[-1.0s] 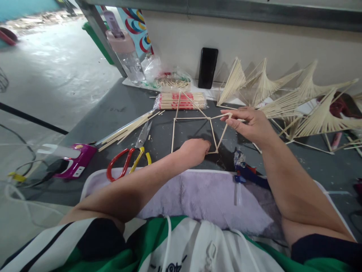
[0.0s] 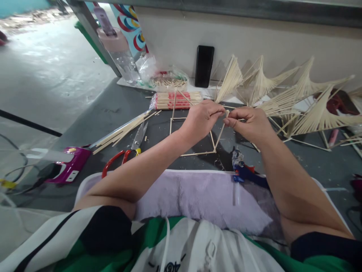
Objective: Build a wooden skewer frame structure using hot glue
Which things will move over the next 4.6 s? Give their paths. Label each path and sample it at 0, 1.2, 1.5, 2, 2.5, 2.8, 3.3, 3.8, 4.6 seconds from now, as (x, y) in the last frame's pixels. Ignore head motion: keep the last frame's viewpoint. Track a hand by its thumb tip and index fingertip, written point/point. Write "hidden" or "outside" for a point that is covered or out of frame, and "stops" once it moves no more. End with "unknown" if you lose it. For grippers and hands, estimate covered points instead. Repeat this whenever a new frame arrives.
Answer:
left hand: (222, 113)/(226, 116) (221, 114)/(226, 118) (221, 115)/(223, 120) (218, 116)/(221, 123) (219, 175)/(228, 180) (223, 217)/(234, 215) stops
right hand: (221, 121)/(227, 126) (220, 122)/(225, 115) (222, 122)/(221, 110) stops

